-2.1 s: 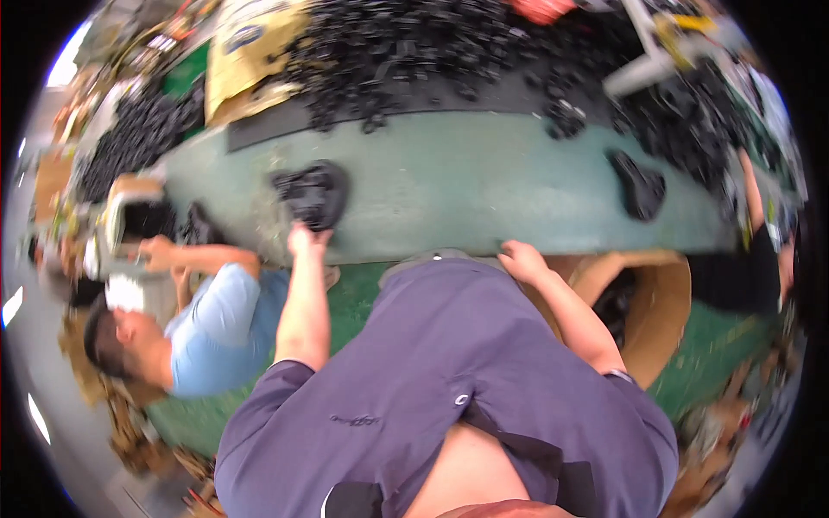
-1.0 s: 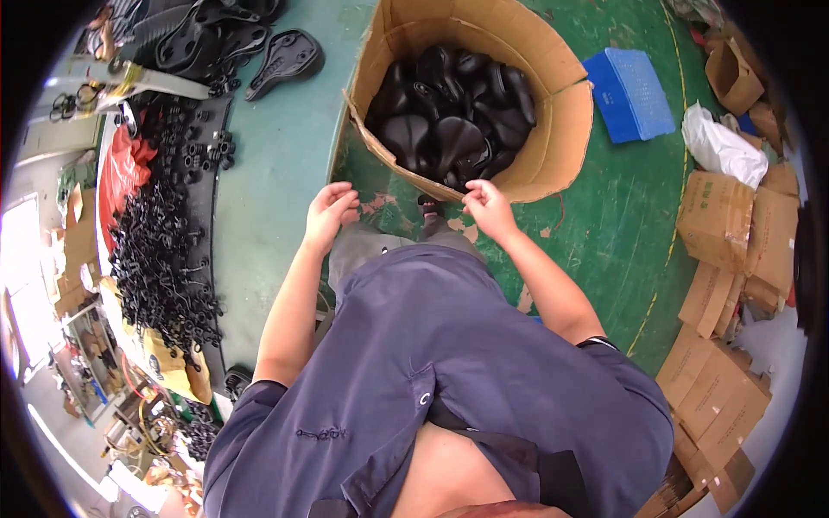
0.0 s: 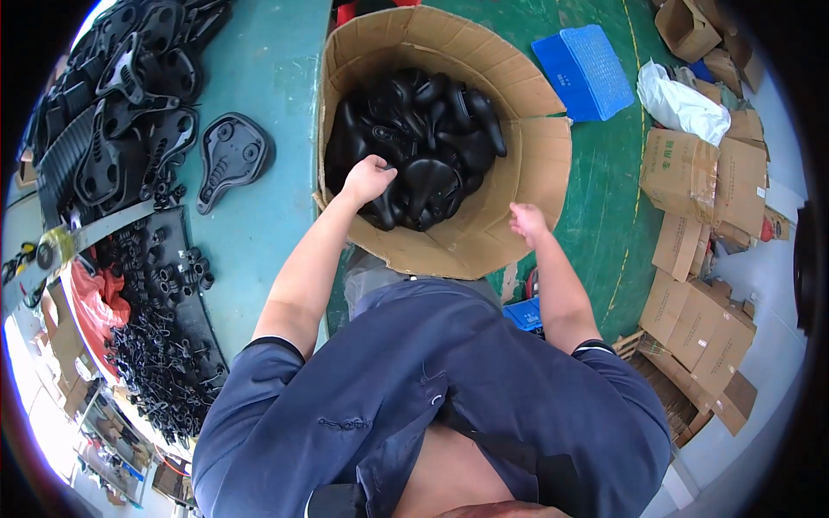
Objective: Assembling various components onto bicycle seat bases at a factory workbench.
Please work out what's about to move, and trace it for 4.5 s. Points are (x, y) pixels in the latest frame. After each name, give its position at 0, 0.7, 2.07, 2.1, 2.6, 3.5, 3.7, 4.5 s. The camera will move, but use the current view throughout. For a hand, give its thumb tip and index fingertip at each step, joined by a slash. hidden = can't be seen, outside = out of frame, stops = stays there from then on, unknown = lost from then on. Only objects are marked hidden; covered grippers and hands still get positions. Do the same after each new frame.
black bicycle seat: hidden (445, 112) (441, 110) (440, 110) (449, 112) (165, 281) (285, 332) (285, 332)
black bicycle seat: hidden (468, 136) (467, 132) (467, 132) (489, 137) (227, 155) (238, 165) (238, 165)
black bicycle seat: hidden hidden hidden hidden hidden (197, 238) (215, 250) (215, 250)
left hand: (393, 173)/(381, 166) (442, 112)/(422, 114) (440, 112)/(438, 123) (445, 115)/(441, 125) (440, 111)/(448, 119) (234, 241)/(245, 234) (264, 240)/(267, 234) (392, 202)/(373, 214)
right hand: (506, 202)/(508, 207) (484, 133)/(475, 145) (485, 122)/(477, 131) (487, 121)/(478, 130) (490, 122)/(479, 122) (239, 169)/(229, 146) (346, 99)/(344, 84) (398, 139)/(409, 112)

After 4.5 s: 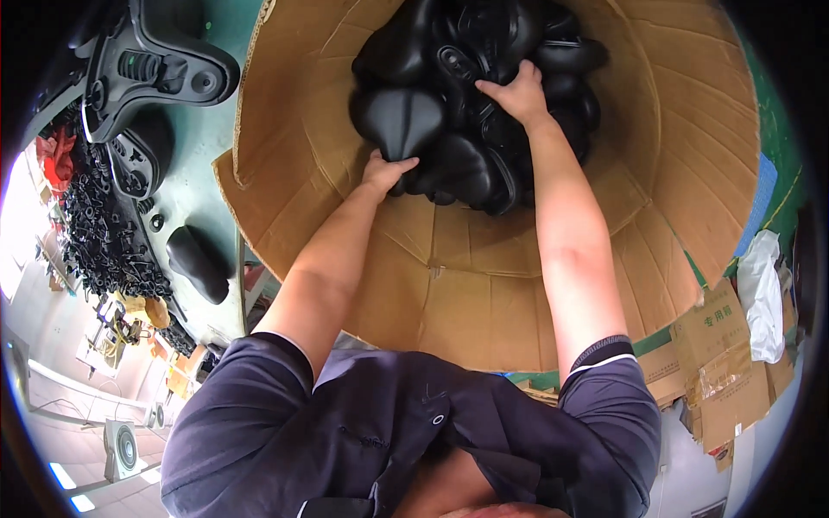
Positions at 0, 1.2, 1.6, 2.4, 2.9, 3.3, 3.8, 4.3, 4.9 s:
black bicycle seat: (399, 120) (401, 114) (401, 118) (435, 210) (157, 293) (190, 320) (203, 305) (215, 302) (230, 294)
black bicycle seat: hidden hidden hidden (365, 173) (83, 335) (140, 342) (160, 312) (142, 304) (142, 304)
black bicycle seat: hidden hidden hidden (501, 133) (102, 207) (159, 222) (170, 243) (123, 276) (141, 300)
black bicycle seat: (499, 45) (453, 27) (463, 33) (625, 90) hidden (79, 141) (82, 125) stops
left hand: (415, 159)/(387, 152) (423, 134)/(407, 133) (417, 145)/(393, 138) (418, 281)/(377, 213) (191, 351)/(132, 316) (194, 334)/(160, 329) (183, 309)/(167, 297) (195, 319)/(204, 312) (216, 300)/(212, 296)
right hand: (479, 84)/(522, 60) (463, 56)/(462, 53) (468, 52)/(461, 51) (623, 231)/(590, 147) (57, 365)/(45, 320) (81, 191)/(83, 166) (158, 215)/(144, 165) (162, 245)/(122, 247) (193, 251)/(211, 214)

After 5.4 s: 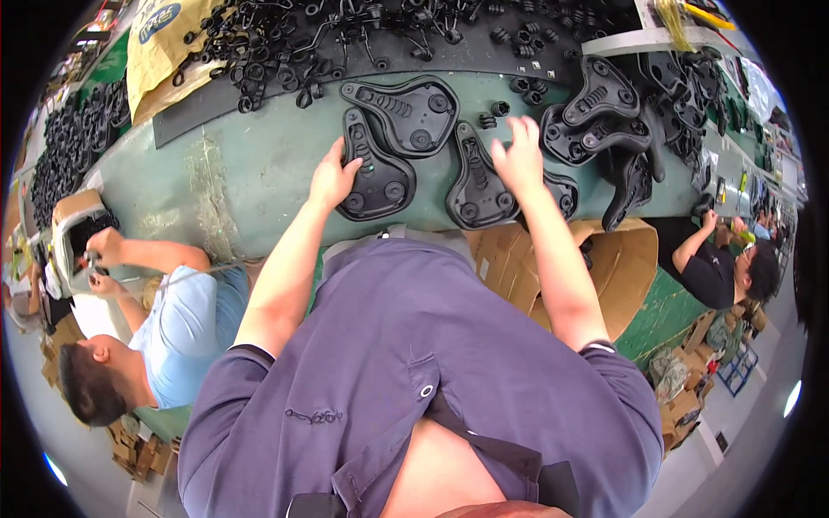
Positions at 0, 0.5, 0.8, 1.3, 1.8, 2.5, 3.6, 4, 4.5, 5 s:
black bicycle seat: (377, 177) (370, 165) (370, 165) (370, 165) (370, 165) (370, 165) (370, 165) (370, 165) (363, 143) (374, 164)
black bicycle seat: (411, 113) (411, 113) (411, 113) (411, 113) (411, 113) (411, 113) (411, 113) (411, 113) (411, 113) (428, 104)
small black coil spring: (487, 120) (387, 158) (362, 178) (363, 190) (365, 201) (365, 201) hidden hidden hidden hidden
small black coil spring: (500, 109) (406, 144) (405, 165) (402, 176) (400, 186) (400, 186) (400, 186) (400, 186) hidden hidden
black double-loop wire bracket: hidden hidden hidden hidden hidden (299, 173) (357, 196) (360, 194) hidden hidden
black wire seat rail with clamp: hidden hidden hidden hidden hidden (382, 66) (464, 152) (370, 147) (361, 154) (363, 162)
left hand: (359, 161)/(341, 139) (404, 173)/(397, 140) (375, 186)/(365, 169) (375, 210)/(364, 193) (275, 123)/(253, 118) (307, 178)/(292, 190) (366, 211)/(359, 186) (365, 207)/(359, 184) (363, 155)/(346, 149) (344, 184)/(339, 181)
right hand: (493, 143)/(508, 121) (398, 167)/(397, 132) (402, 182)/(401, 156) (405, 198)/(402, 186) (393, 74)/(399, 66) (376, 69)/(378, 72) (461, 161)/(470, 127) (356, 133)/(378, 137) (365, 167)/(373, 129) (452, 93)/(462, 70)

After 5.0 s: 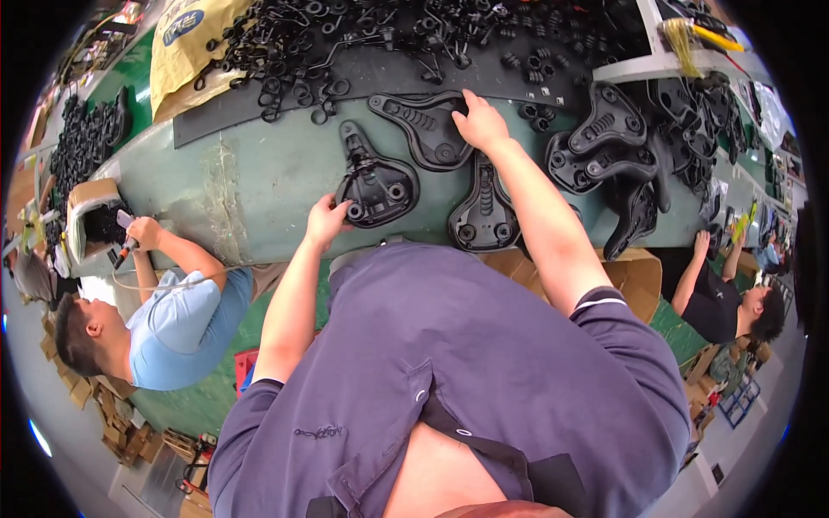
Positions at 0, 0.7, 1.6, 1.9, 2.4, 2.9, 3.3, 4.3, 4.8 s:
black bicycle seat: (377, 184) (213, 166) stops
black bicycle seat: (430, 127) (384, 170) (378, 169) (378, 169) (378, 169) (378, 169) (378, 169) (378, 169) (376, 159)
black wire seat rail with clamp: (367, 181) (202, 172) (202, 172) (202, 172) (202, 172) (202, 172) (202, 172) hidden hidden
black double-loop wire bracket: hidden hidden hidden hidden (320, 116) (321, 137) (321, 162) (365, 197) hidden
black wire seat rail with clamp: hidden hidden hidden hidden (371, 41) (426, 106) (468, 190) (393, 155) (370, 156)
left hand: (349, 202)/(344, 198) (360, 171)/(344, 158) (366, 194)/(366, 181) (361, 199)/(362, 185) (318, 133)/(299, 117) (310, 154)/(314, 152) (322, 185)/(305, 175) (367, 210)/(369, 180) (376, 166)/(353, 153)
right hand: (455, 115)/(465, 92) (519, 116)/(522, 105) (395, 194)/(394, 186) (399, 198)/(399, 191) (379, 51)/(378, 29) (447, 136)/(450, 136) (474, 217)/(494, 202) (370, 133)/(395, 140) (371, 177)/(389, 140)

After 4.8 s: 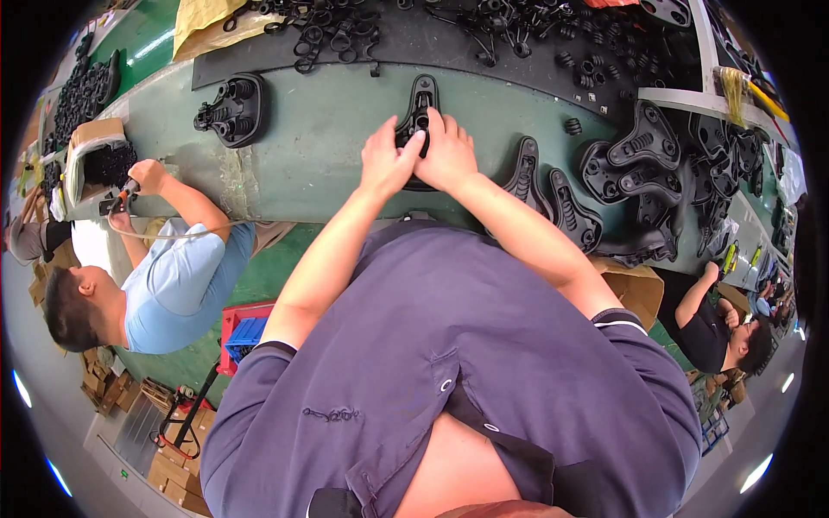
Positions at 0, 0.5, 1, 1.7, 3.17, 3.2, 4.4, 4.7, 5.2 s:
black bicycle seat: (420, 129) (419, 141) (323, 135) (301, 125) stops
black bicycle seat: (523, 184) (523, 184) (523, 184) (444, 149) (434, 148) stops
black bicycle seat: (575, 216) (575, 216) (558, 218) (513, 176) (513, 171) (513, 171) (509, 170) (523, 181) (523, 181)
black wire seat rail with clamp: (418, 126) (419, 132) (309, 140) (289, 120) stops
black double-loop wire bracket: hidden hidden hidden hidden hidden hidden hidden (362, 64) (386, 132)
left hand: (418, 137)/(393, 119) (399, 120)/(388, 123) (305, 152)/(297, 152) (428, 155)/(401, 143) (444, 179)/(445, 153) (440, 179)/(439, 156) (399, 109)/(380, 99) (376, 69)/(353, 65) (375, 151)/(359, 138)
right hand: (409, 147)/(434, 112) (428, 133)/(454, 104) (562, 218)/(581, 198) (505, 129)/(532, 124) (453, 154)/(451, 156) (453, 152)/(449, 158) (492, 157)/(506, 135) (526, 143)/(537, 129) (516, 56)/(519, 55)

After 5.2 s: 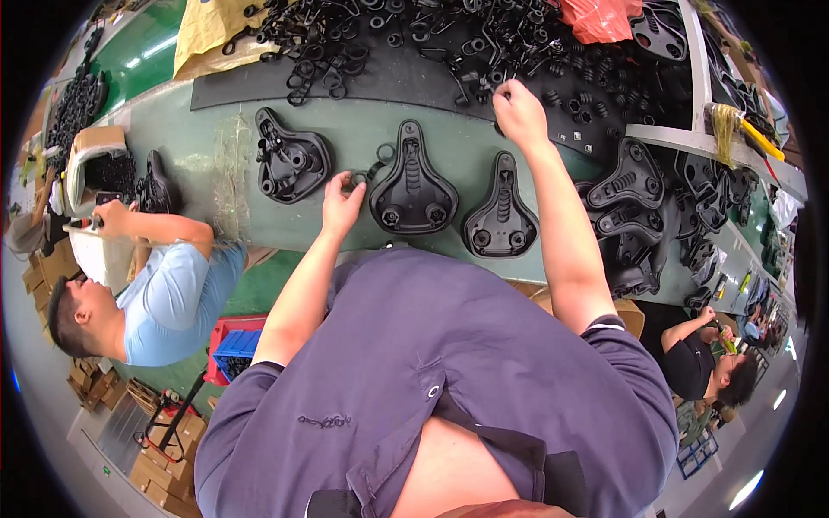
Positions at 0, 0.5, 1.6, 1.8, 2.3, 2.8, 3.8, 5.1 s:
black bicycle seat: (412, 189) (412, 189) (412, 189) (412, 189) (410, 177) (418, 179) (294, 159) (294, 159)
black double-loop wire bracket: (370, 167) (365, 150) (396, 214) (393, 214) hidden hidden hidden hidden
black wire seat rail with clamp: (501, 93) (507, 218) (442, 149) (414, 172) (407, 170) (413, 169) (279, 151) (279, 151)
left hand: (359, 186)/(345, 172) (361, 168)/(345, 157) (396, 226)/(399, 203) (396, 228)/(399, 205) (411, 175)/(391, 164) (402, 177)/(392, 181) (333, 196)/(333, 202) (408, 228)/(420, 213)
right hand: (497, 96)/(502, 93) (512, 241)/(523, 218) (435, 122)/(434, 135) (413, 178)/(425, 162) (401, 186)/(423, 150) (445, 178)/(464, 153) (560, 115)/(583, 106) (449, 225)/(451, 220)

